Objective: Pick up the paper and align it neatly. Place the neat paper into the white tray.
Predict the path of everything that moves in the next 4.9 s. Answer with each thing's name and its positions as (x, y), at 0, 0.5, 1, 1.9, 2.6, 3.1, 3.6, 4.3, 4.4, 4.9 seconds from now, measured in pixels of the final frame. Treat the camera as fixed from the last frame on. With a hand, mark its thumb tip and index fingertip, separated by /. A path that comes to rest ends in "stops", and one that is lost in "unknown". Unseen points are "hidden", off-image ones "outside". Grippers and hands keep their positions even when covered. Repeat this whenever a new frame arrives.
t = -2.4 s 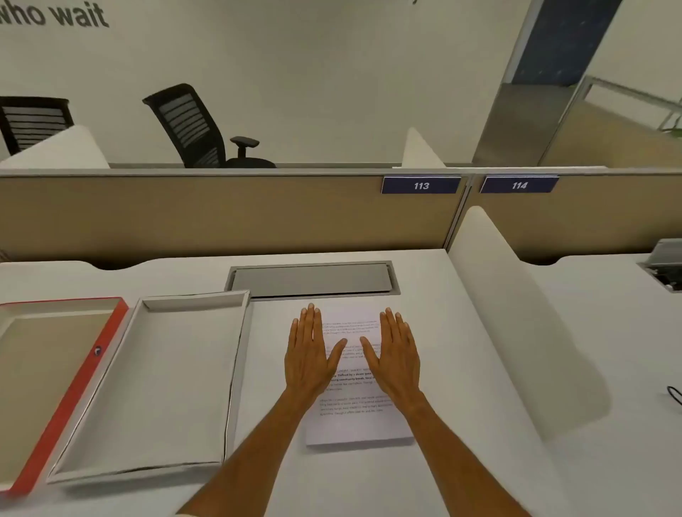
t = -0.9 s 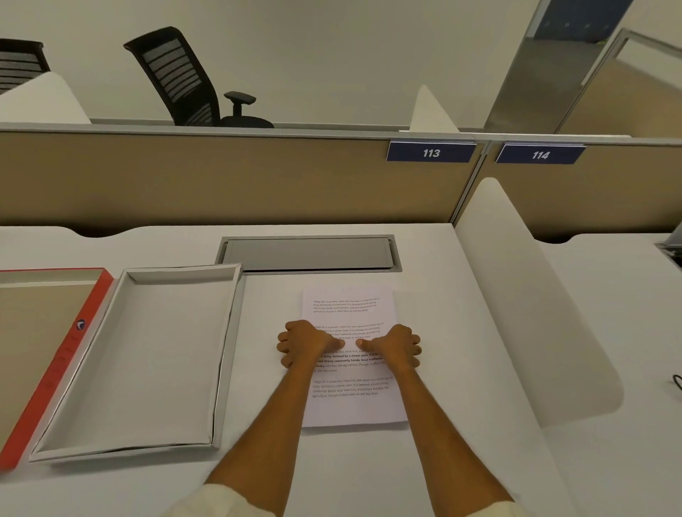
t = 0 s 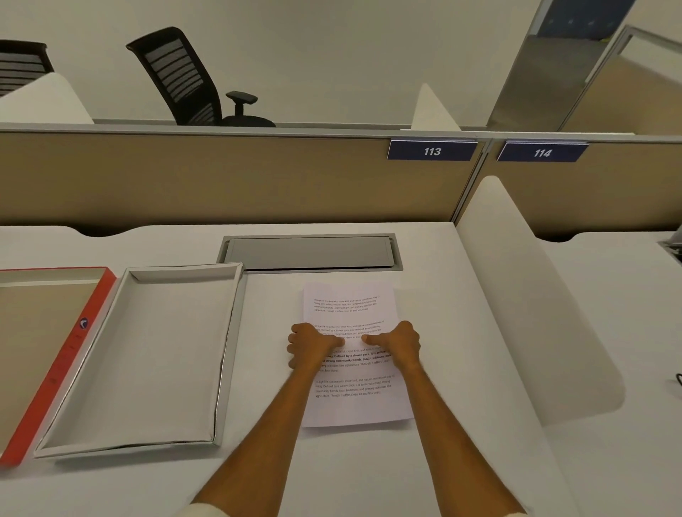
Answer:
stack of printed white paper: (353, 348) (351, 346) (352, 308) (356, 320) (355, 318) (355, 316) (346, 307) (281, 332) (257, 336) (163, 345)
left hand: (344, 341)/(306, 332) (339, 337)/(308, 326) (331, 307)/(299, 295) (340, 322)/(303, 295) (335, 321)/(303, 295) (334, 318)/(309, 295) (325, 298)/(294, 281) (262, 323)/(232, 305) (242, 326)/(214, 310) (141, 338)/(134, 324)
right hand: (363, 337)/(385, 333) (360, 341)/(391, 332) (368, 305)/(405, 298) (366, 323)/(408, 296) (368, 323)/(404, 301) (369, 319)/(402, 302) (362, 299)/(393, 295) (293, 322)/(326, 314) (273, 325)/(307, 316) (182, 334)/(213, 326)

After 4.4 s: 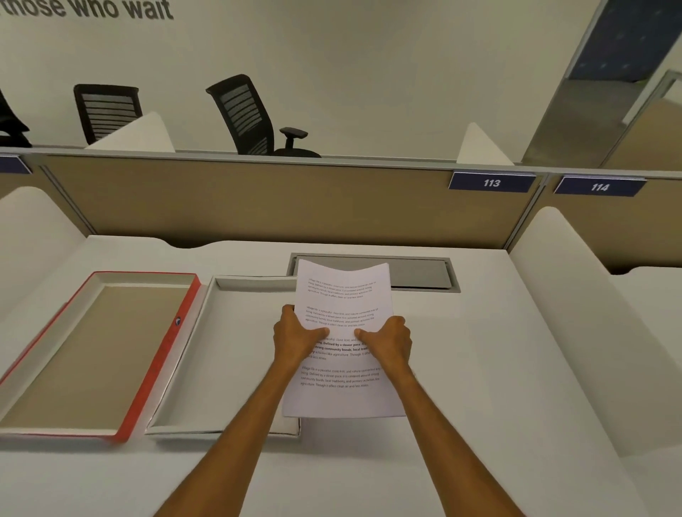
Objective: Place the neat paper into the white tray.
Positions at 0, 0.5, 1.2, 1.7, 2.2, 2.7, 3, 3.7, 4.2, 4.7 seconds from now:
stack of printed white paper: (342, 340) (257, 342) (235, 344) stops
left hand: (328, 330)/(302, 314) (239, 335)/(234, 321) (219, 340)/(217, 327) (219, 344)/(218, 330) (221, 347)/(214, 333) (221, 347)/(209, 334) (222, 344)/(202, 331) (224, 347)/(208, 333) (218, 341)/(204, 327) (227, 377)/(229, 370)
right hand: (354, 331)/(382, 326) (272, 334)/(296, 330) (264, 344)/(267, 345) (270, 344)/(267, 347) (267, 346)/(269, 340) (256, 351)/(280, 335) (256, 351)/(287, 333) (261, 353)/(281, 339) (255, 320)/(274, 310) (252, 291)/(260, 282)

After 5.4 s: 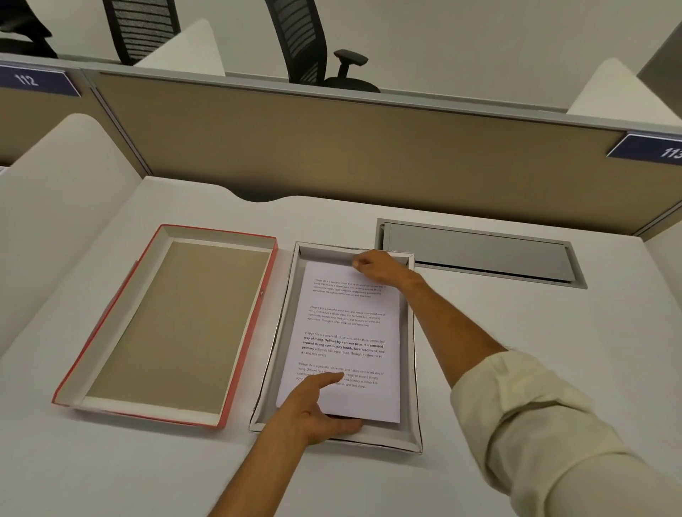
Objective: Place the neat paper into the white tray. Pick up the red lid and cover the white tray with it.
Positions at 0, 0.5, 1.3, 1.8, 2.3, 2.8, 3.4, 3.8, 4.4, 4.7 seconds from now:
red box lid: (182, 322) (182, 322) (182, 322) (182, 322) (182, 322) (182, 322) (184, 324) (165, 320) (157, 320) (168, 318)
left hand: (356, 385)/(344, 378) (355, 382)/(344, 377) (354, 382)/(344, 376) (356, 389)/(347, 378) (314, 377)/(319, 376) (146, 315)/(133, 294) (103, 348)/(94, 321) (47, 341)/(63, 307) (79, 305)/(40, 268) (124, 309)/(94, 269)
right hand: (356, 264)/(357, 277) (355, 263)/(353, 270) (356, 262)/(354, 271) (357, 263)/(356, 273) (355, 246)/(351, 246) (257, 326)/(274, 297) (222, 371)/(239, 333) (209, 354)/(233, 318) (78, 257)/(110, 222) (134, 267)/(146, 247)

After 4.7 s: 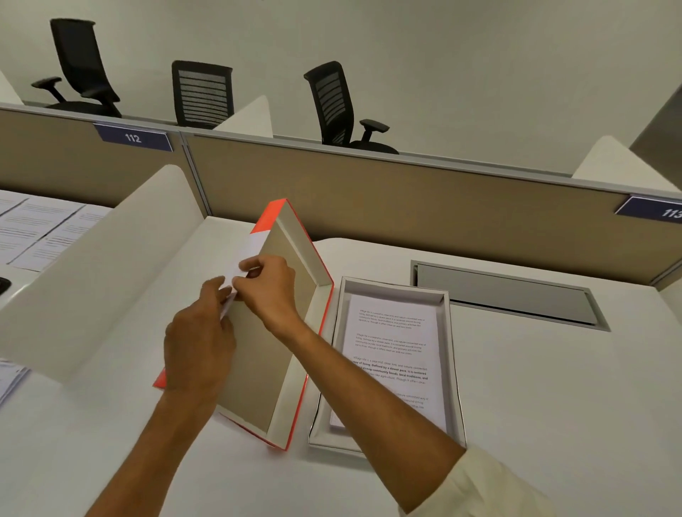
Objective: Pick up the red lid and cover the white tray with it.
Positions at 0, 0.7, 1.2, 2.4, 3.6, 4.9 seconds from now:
red box lid: (260, 328) (303, 326) (359, 338) (395, 360) (395, 365) (396, 367)
left hand: (239, 314)/(220, 281) (265, 321)/(262, 314) (292, 325)/(307, 331) (339, 338)/(330, 320) (378, 346)/(359, 316) (377, 351)/(356, 322)
right hand: (240, 283)/(246, 268) (312, 276)/(336, 260) (447, 306)/(431, 306) (464, 354)/(456, 358) (420, 358)/(445, 329) (418, 362)/(441, 334)

